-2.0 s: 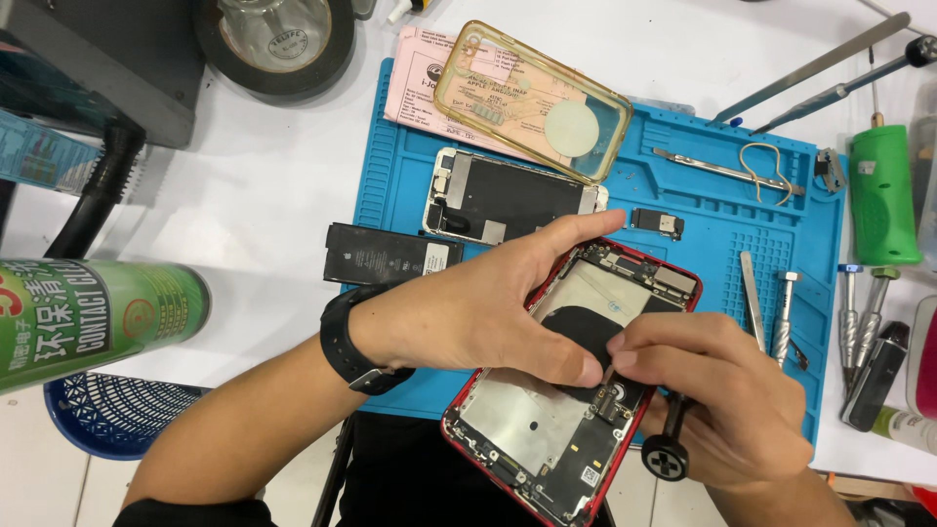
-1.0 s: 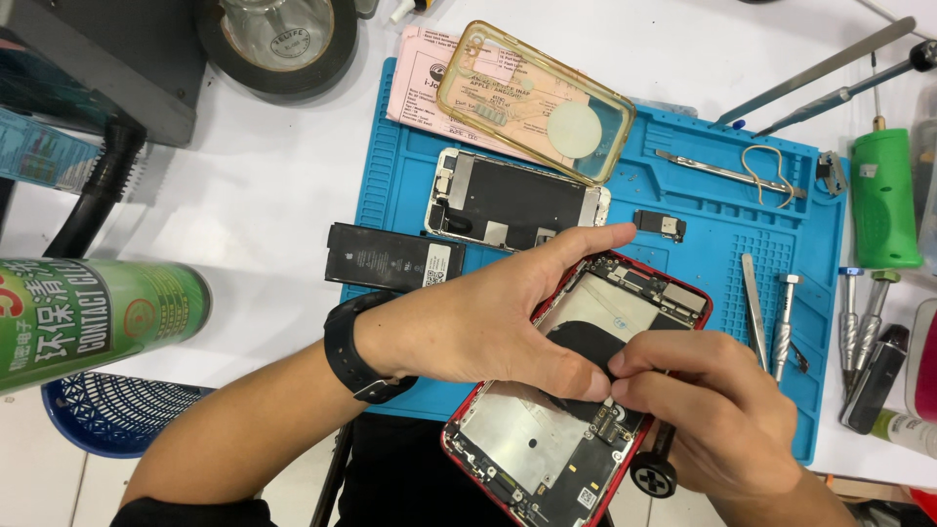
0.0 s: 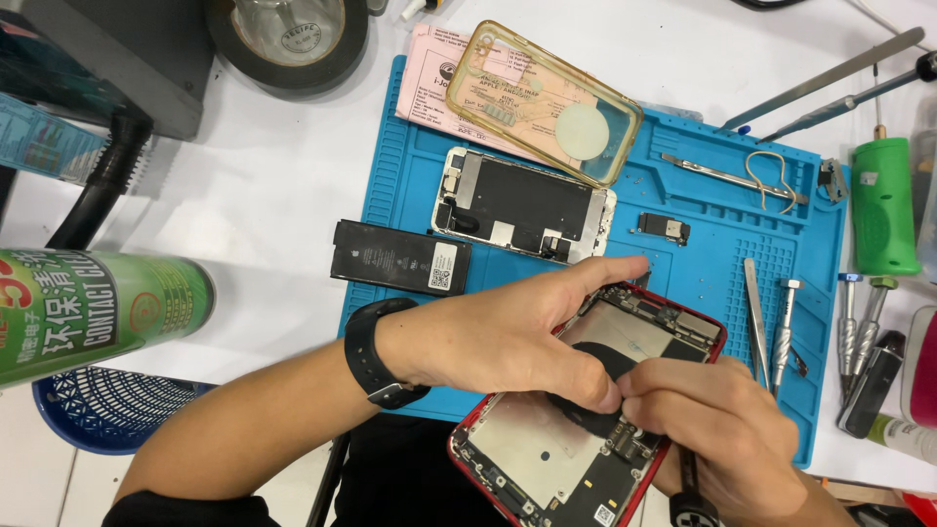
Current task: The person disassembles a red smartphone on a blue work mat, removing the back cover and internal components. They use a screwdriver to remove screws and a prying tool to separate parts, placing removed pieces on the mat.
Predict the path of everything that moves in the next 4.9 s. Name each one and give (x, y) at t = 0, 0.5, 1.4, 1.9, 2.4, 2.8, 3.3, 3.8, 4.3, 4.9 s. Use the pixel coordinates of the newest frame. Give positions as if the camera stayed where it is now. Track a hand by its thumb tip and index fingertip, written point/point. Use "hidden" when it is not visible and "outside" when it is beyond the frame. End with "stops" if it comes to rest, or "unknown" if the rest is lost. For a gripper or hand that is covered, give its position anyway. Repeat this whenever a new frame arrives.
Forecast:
red smartphone chassis: (589, 416) (587, 415) (597, 216) (589, 232) (622, 240) (670, 290) (679, 255) (690, 269) (675, 276) (671, 284)
precision screwdriver with black cap: (688, 474) (682, 477) (782, 296) (730, 346) (830, 330) (845, 293) (851, 281) (806, 302) (781, 329) (767, 333)
left hand: (614, 398)/(644, 268) (609, 399)/(641, 267) (605, 243)/(541, 105) (625, 273)/(549, 140) (611, 256)/(553, 152) (628, 283)/(645, 165) (629, 285)/(620, 267) (633, 297)/(645, 269) (633, 308)/(635, 259) (630, 301)/(631, 282)
right hand: (649, 440)/(641, 410) (648, 413)/(630, 417) (689, 289)/(702, 254) (665, 307)/(677, 280) (719, 290)/(731, 257) (728, 279)/(738, 255) (788, 279)/(774, 222) (726, 287)/(703, 278) (699, 299)/(708, 345) (690, 299)/(691, 291)

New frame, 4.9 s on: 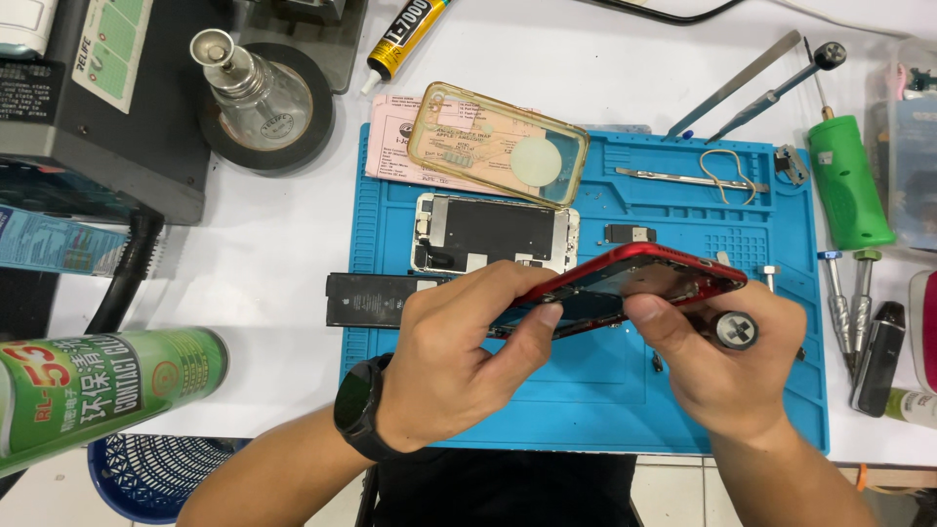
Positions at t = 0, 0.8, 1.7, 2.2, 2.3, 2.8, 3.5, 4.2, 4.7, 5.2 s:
red smartphone chassis: (608, 293) (608, 297) (586, 274) (575, 260) (574, 263) (592, 307) (588, 417) (584, 424) (572, 426) (571, 425)
precision screwdriver with black cap: (714, 325) (709, 338) (694, 283) (755, 235) (762, 218) (854, 296) (860, 358) (810, 344) (667, 426) (661, 422)
left hand: (552, 315)/(558, 298) (554, 319)/(561, 293) (544, 283)/(560, 277) (531, 258)/(550, 257) (526, 258)/(535, 275) (563, 300)/(578, 296) (574, 414)/(594, 387) (541, 412)/(542, 389) (566, 431)/(557, 412) (560, 421)/(549, 421)
right hand: (640, 304)/(643, 295) (639, 313)/(644, 307) (624, 296)/(636, 279) (730, 241)/(690, 218) (756, 231)/(706, 188) (853, 293)/(862, 279) (837, 342)/(898, 359) (796, 330)/(879, 352) (669, 425)/(731, 423) (664, 417)/(728, 420)

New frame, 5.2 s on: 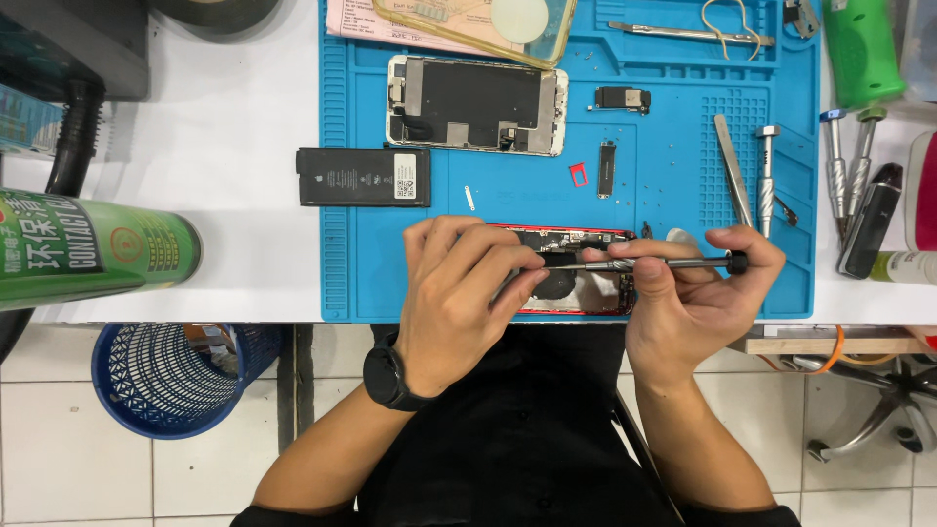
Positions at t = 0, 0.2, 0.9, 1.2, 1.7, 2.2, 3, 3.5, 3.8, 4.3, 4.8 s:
precision screwdriver with black cap: (649, 263) (649, 264) (646, 264) (643, 264) (651, 226) (617, 223) (587, 217) (602, 210) (602, 215) (592, 217) (738, 258)
left hand: (545, 273)/(534, 272) (546, 273)/(535, 272) (547, 272)/(532, 273) (548, 276)/(533, 272) (542, 270)/(538, 260) (528, 267)/(535, 256) (525, 269)/(534, 258) (527, 268)/(535, 258) (529, 269)/(537, 263) (535, 281)/(540, 265) (556, 327)/(552, 273)
right hand: (652, 255)/(716, 255) (654, 257)/(716, 254) (649, 257)/(712, 255) (643, 259)/(709, 253) (629, 239)/(724, 204) (597, 236)/(669, 199) (583, 225)/(592, 183) (602, 208)/(607, 183) (599, 207)/(602, 185) (581, 219)/(603, 180) (768, 238)/(822, 177)

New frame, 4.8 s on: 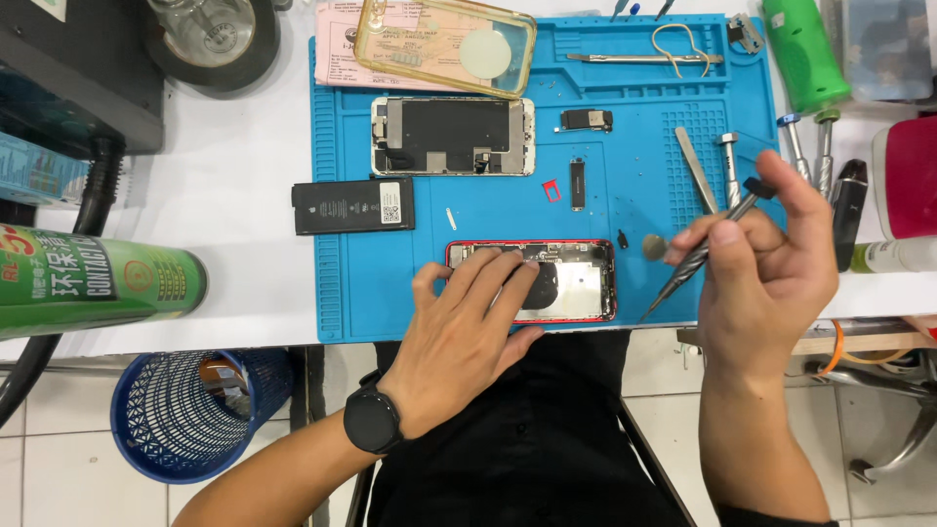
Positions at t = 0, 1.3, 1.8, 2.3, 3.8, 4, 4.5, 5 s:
precision screwdriver with black cap: (703, 252) (685, 263) (679, 264) (671, 265) (682, 263) (698, 258) stops
left hand: (541, 332)/(530, 279) (527, 290)/(538, 265) (536, 297)/(541, 273) (526, 293)/(535, 275) (552, 329)/(541, 268) (542, 325)/(533, 267) stops
right hand: (726, 230)/(767, 170) (702, 240)/(730, 193) (692, 239)/(715, 193) (684, 238)/(707, 193) (698, 234)/(718, 191) (721, 231)/(741, 187) (723, 233)/(740, 198) (724, 233)/(741, 198)

